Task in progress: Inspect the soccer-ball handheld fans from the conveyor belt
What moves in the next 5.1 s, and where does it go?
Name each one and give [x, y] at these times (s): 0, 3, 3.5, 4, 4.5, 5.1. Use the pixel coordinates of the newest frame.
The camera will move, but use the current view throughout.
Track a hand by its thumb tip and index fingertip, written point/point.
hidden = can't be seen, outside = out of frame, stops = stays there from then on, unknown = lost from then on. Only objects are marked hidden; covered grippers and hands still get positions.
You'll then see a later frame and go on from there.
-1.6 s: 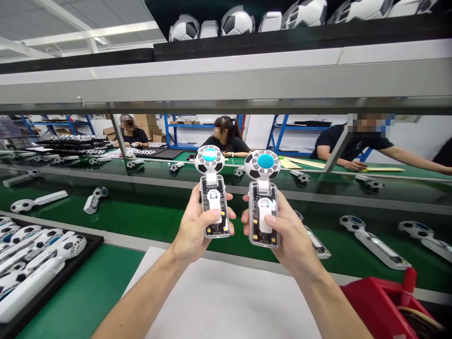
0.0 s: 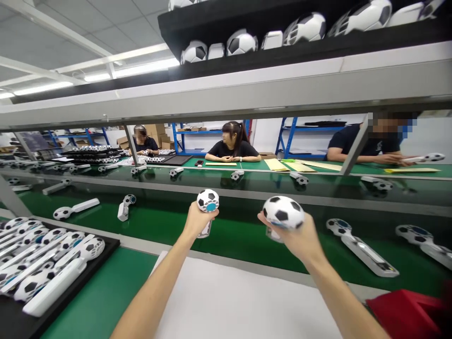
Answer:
soccer-ball handheld fan: [206, 213] [251, 226] stops
soccer-ball handheld fan: [281, 218] hidden hidden [351, 240] stops
soccer-ball handheld fan: [76, 208] [132, 206] [190, 214] [205, 222] [228, 184] [221, 187]
soccer-ball handheld fan: [126, 207] [217, 219] [286, 202] [338, 206] [311, 205] [262, 193]
left hand: [218, 211]/[213, 211] [140, 208]/[141, 193] [202, 215]/[200, 201] [200, 230]/[193, 228] [219, 196]/[222, 191] [229, 210]/[223, 192]
right hand: [262, 216]/[268, 214] [277, 216]/[262, 238] [325, 187]/[283, 211] [326, 187]/[283, 212] [269, 223]/[270, 186] [263, 218]/[267, 183]

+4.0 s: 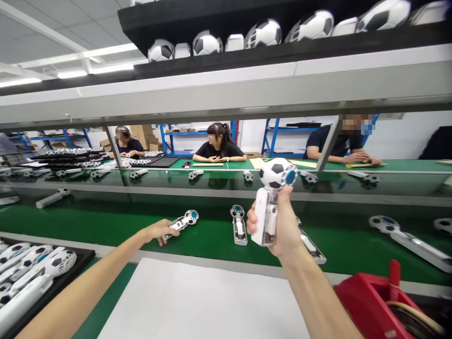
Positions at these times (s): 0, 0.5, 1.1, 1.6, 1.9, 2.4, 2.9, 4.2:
soccer-ball handheld fan: [180, 224] hidden [162, 184] [158, 186] [163, 189] [162, 191] [158, 193] [156, 192]
soccer-ball handheld fan: [271, 202] [243, 206] [236, 198] [233, 200] [233, 201] [234, 200] [236, 199] [229, 203]
left hand: [183, 233]/[177, 231] [192, 197]/[197, 192] [201, 211]/[197, 193] [201, 211]/[199, 191] [206, 216]/[202, 190] stops
right hand: [290, 184]/[256, 209] [241, 221]/[244, 185] [235, 216]/[241, 182] [233, 219]/[239, 183] [233, 224]/[239, 183] [233, 222]/[241, 181] [235, 223]/[241, 182] [230, 222]/[233, 190]

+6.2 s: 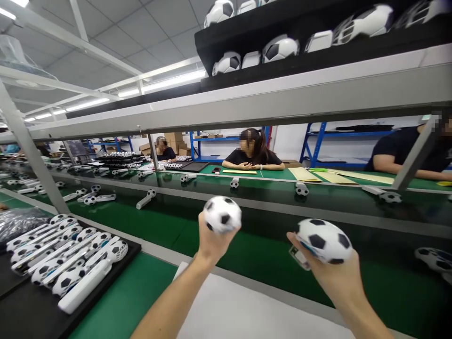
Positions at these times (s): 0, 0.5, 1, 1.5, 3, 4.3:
soccer-ball handheld fan: [220, 222] [224, 231] [224, 234] [227, 235] [256, 245] hidden
soccer-ball handheld fan: [318, 247] [311, 243] [304, 239] [297, 236] [302, 232] [293, 225]
left hand: [236, 214]/[229, 215] [236, 231]/[230, 229] [230, 236]/[223, 229] [230, 233]/[227, 232] [245, 248]/[247, 241] [257, 227]/[252, 210]

